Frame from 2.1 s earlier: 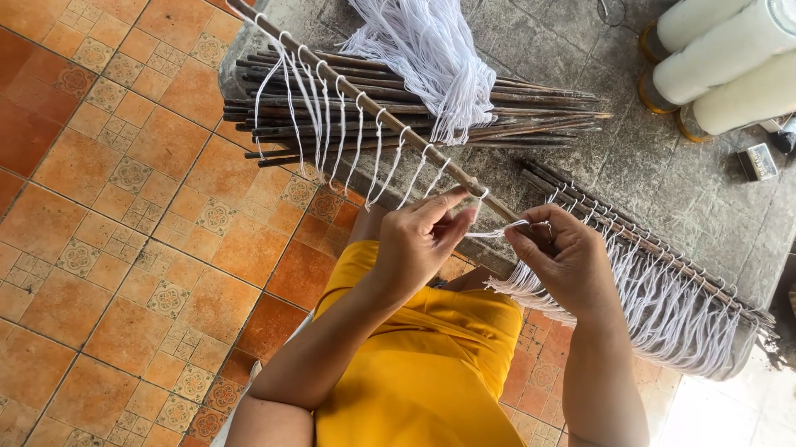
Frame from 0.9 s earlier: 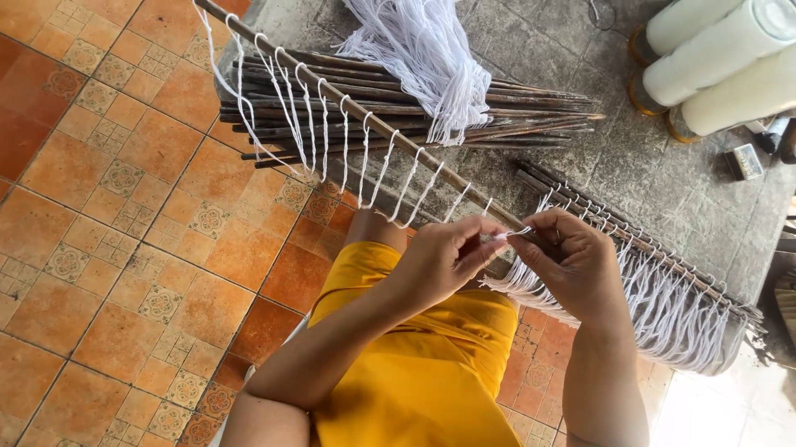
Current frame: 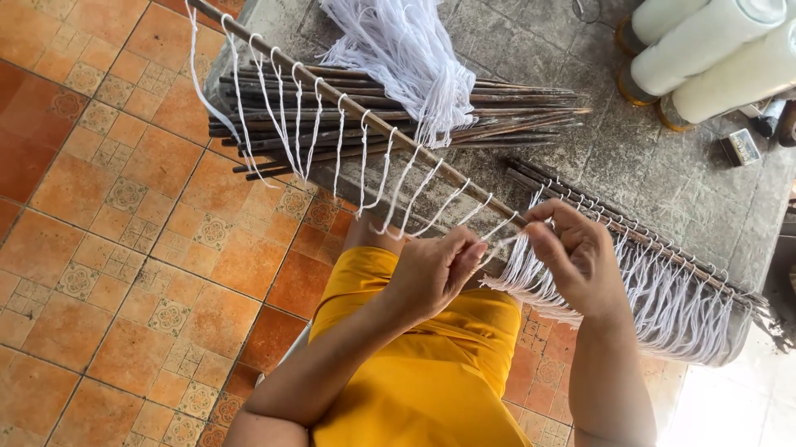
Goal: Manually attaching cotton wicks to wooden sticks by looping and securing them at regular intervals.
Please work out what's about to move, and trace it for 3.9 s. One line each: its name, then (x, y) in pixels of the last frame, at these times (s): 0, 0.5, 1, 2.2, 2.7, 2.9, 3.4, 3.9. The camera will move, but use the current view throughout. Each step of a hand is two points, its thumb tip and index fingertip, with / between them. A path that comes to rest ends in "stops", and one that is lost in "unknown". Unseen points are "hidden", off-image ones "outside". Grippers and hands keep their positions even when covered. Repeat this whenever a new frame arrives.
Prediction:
wooden stick with white cotton wicks: (369, 119) (417, 127) (469, 167) (466, 177) (532, 248) (570, 327) (658, 282) (664, 243)
left hand: (477, 253)/(472, 258) (422, 311)/(406, 314) (364, 162)/(354, 112) (510, 253)/(539, 213) (540, 264)/(573, 232) (566, 315)/(610, 296) (626, 270)/(634, 260) (613, 227)/(619, 219)
right hand: (526, 231)/(518, 229) (637, 237)/(606, 237) (657, 253)/(623, 253) (644, 258)/(613, 261) (715, 325)/(673, 330) (790, 420)/(732, 425) outside (674, 274)/(718, 251)

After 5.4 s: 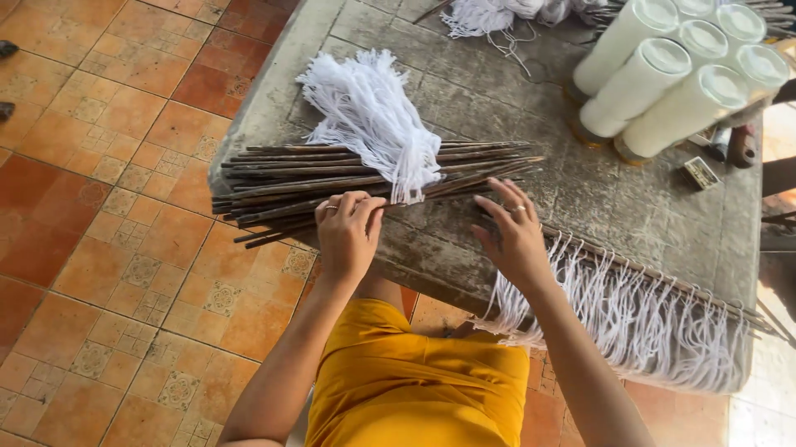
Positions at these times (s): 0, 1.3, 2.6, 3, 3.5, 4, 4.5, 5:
wooden stick with white cotton wicks: (396, 199) (463, 83) outside outside outside outside outside outside
left hand: (383, 209)/(384, 203) (557, 230)/(580, 207) outside outside unknown
right hand: (474, 226)/(478, 199) (583, 237)/(579, 208) outside outside unknown

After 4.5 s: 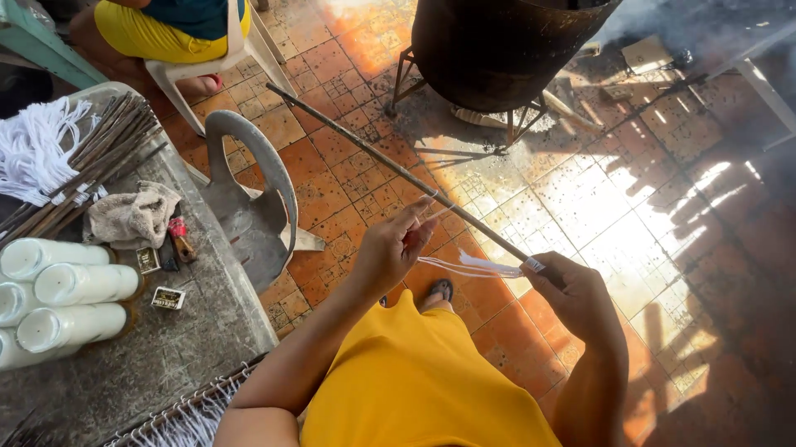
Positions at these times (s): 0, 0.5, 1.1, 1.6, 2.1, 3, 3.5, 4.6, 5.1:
wooden stick with white cotton wicks: (408, 178) (427, 67) outside outside outside outside outside (266, 74) (343, 268)
left hand: (429, 224)/(433, 206) (425, 48)/(415, 29) outside outside outside outside outside (376, 73)/(372, 96) (379, 201)/(375, 204)
right hand: (532, 279)/(525, 270) (573, 104)/(565, 100) outside outside outside outside outside outside (235, 118)/(235, 131)

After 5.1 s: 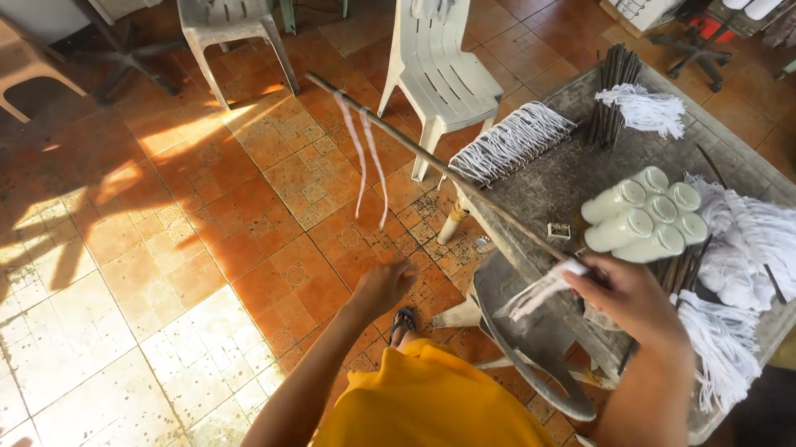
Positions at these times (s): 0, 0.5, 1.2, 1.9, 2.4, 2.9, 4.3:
wooden stick with white cotton wicks: (448, 174) (343, 34) outside outside outside outside (580, 69)
left hand: (413, 277)/(414, 278) (442, 92)/(447, 96) outside outside outside outside (532, 55)/(523, 56)
right hand: (570, 282)/(565, 283) (472, 107)/(469, 110) (404, 32)/(407, 41) outside outside outside (509, 58)/(506, 61)

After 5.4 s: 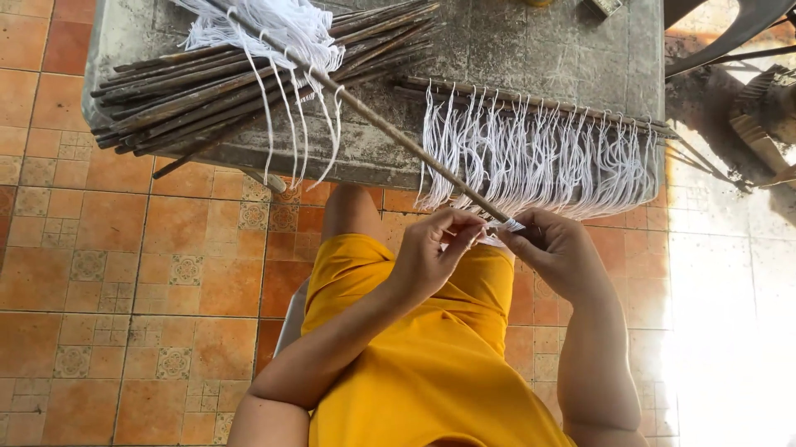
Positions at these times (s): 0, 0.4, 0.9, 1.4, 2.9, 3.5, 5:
wooden stick with white cotton wicks: (361, 108) (335, 107) (346, 107) (350, 111) (331, 119) (323, 127) (329, 137)
left hand: (479, 232)/(483, 228) (483, 229)/(483, 223) (481, 228)/(476, 216) (449, 202)/(457, 204) (466, 218)/(461, 217) (457, 218)/(455, 217) (446, 206)/(449, 205)
right hand: (506, 241)/(507, 235) (493, 237)/(492, 218) (488, 227)/(483, 212) (496, 226)/(491, 218) (490, 227)/(486, 216) (482, 228)/(477, 221) (482, 227)/(477, 223)

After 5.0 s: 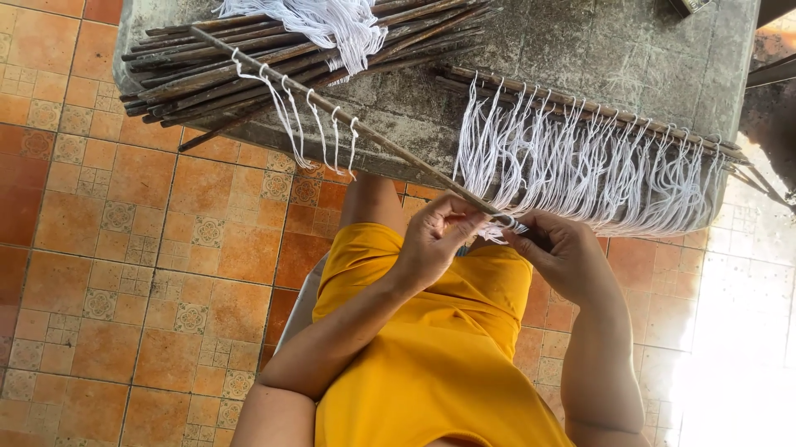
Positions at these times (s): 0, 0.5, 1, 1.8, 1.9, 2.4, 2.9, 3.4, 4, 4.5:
wooden stick with white cotton wicks: (361, 127) (387, 144) (370, 110) (356, 113) (356, 110) (348, 114) (352, 113) (346, 126) (335, 128) (319, 130)
left hand: (479, 218)/(482, 217) (373, 166)/(382, 165) (434, 266)/(427, 267) (472, 220)/(475, 218) (475, 223)/(479, 218) (478, 231)/(483, 228) (455, 220)/(469, 205) (411, 192)/(430, 200) (453, 219)/(447, 199) (390, 191)/(399, 189)
right hand: (514, 242)/(509, 237) (529, 250)/(525, 248) (529, 240)/(523, 235) (507, 237)/(506, 222) (504, 235)/(502, 218) (484, 237)/(493, 218) (491, 236)/(496, 222) (495, 242)/(496, 226) (496, 253)/(495, 225) (504, 249)/(501, 231)

